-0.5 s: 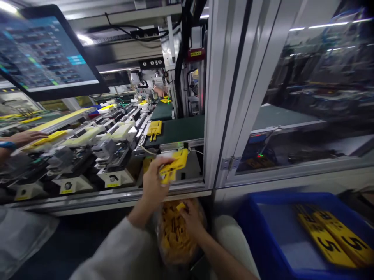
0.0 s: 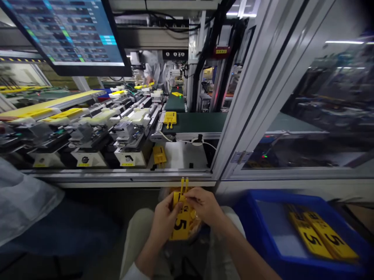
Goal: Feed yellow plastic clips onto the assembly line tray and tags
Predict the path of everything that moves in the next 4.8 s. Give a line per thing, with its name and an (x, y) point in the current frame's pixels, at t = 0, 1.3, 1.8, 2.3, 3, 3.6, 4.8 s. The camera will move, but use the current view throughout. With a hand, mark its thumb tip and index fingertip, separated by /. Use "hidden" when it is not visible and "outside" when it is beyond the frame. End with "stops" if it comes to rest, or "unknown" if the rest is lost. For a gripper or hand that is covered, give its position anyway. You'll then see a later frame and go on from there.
yellow tag with prongs, marked 5: (181, 215) (180, 179) (167, 156) (167, 151) stops
yellow tag with prongs, marked 5: (170, 118) (170, 118) (170, 118) (173, 115) (192, 191) (184, 209) (184, 156)
small yellow plastic clip: (182, 198) (176, 176) hidden hidden hidden hidden hidden
small yellow plastic clip: hidden hidden hidden hidden (208, 182) (183, 188) hidden
left hand: (183, 202)/(183, 194) (180, 180)/(180, 176) (163, 156)/(165, 155) (184, 121)/(175, 119) (191, 176)/(189, 173) (189, 193)/(189, 186) (181, 156)/(188, 154)
right hand: (187, 198)/(182, 198) (184, 177)/(180, 175) (177, 203)/(170, 198) (182, 199)/(175, 196) (211, 184)/(210, 182) (191, 188)/(188, 187) (191, 197)/(189, 199)

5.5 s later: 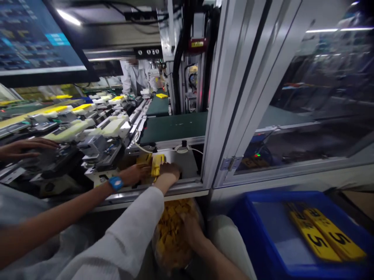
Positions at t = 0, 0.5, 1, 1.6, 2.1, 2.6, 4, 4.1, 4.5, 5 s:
left hand: (183, 169)/(176, 170) (174, 175)/(175, 171) (172, 172)/(172, 170) (172, 175)/(173, 172) (179, 173)/(181, 170) (162, 169)/(160, 169) (173, 171)/(172, 166) (174, 171)/(173, 166) (177, 167)/(175, 170) (178, 169)/(178, 167)
right hand: (185, 223)/(176, 219) (184, 176)/(184, 170) (180, 168)/(178, 165) (178, 167)/(177, 168) (180, 166)/(178, 166) (180, 168)/(177, 165) (182, 171)/(177, 165) (182, 171)/(177, 166) (180, 169)/(178, 167) (179, 170)/(179, 163)

